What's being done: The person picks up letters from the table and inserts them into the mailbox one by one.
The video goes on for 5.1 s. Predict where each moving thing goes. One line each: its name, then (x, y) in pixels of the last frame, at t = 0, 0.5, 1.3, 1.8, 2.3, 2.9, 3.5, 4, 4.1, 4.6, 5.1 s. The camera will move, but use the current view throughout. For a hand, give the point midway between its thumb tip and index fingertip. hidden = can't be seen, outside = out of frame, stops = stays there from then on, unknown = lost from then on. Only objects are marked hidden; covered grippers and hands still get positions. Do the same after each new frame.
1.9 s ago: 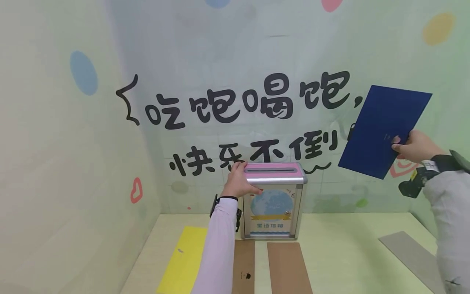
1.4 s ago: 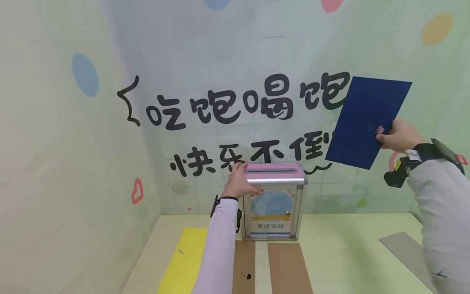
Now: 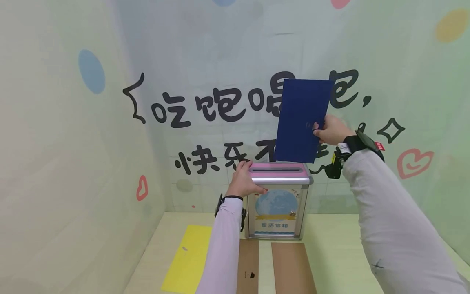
dark blue envelope: (303, 121) (293, 124) (287, 133) (283, 141) (282, 148) (279, 153) (278, 155) (282, 148) (282, 148) (280, 153) (270, 160)
right hand: (311, 130) (300, 132) (295, 139) (292, 147) (289, 153) (286, 156) (287, 161) (292, 153) (292, 153) (290, 161) (288, 163)

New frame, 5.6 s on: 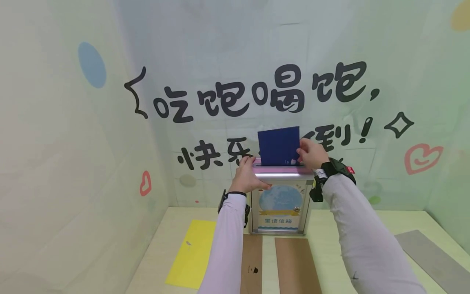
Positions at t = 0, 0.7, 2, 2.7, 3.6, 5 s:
dark blue envelope: (280, 152) (295, 123) (285, 141) (285, 139) (281, 154) (280, 152)
right hand: (293, 151) (309, 116) (299, 132) (299, 131) (295, 157) (293, 151)

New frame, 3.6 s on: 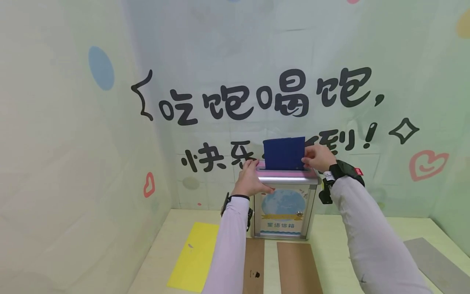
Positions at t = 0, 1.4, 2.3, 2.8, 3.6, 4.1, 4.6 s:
dark blue envelope: (284, 158) (283, 156) (288, 151) (282, 159) (290, 145) (284, 154) (278, 160)
right hand: (298, 162) (296, 155) (301, 145) (295, 162) (303, 139) (298, 154) (293, 163)

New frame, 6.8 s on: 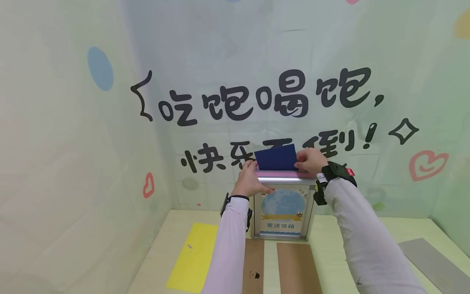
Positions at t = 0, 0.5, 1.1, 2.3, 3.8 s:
dark blue envelope: (277, 160) (280, 157) (282, 154) (290, 148) (285, 154)
right hand: (293, 164) (294, 161) (291, 151) (299, 144) (295, 154)

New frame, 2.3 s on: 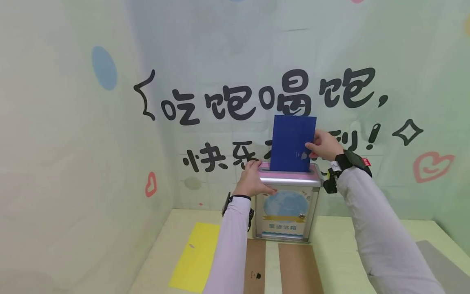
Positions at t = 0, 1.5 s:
right hand: (302, 145) (298, 155)

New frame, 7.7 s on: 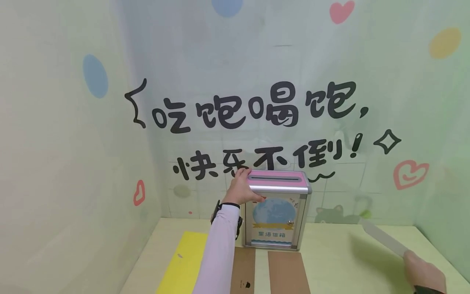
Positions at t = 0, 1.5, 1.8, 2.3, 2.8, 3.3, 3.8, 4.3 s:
gray envelope: hidden (364, 195) (361, 186) (350, 165) (338, 140) (320, 123) (304, 116) (288, 117)

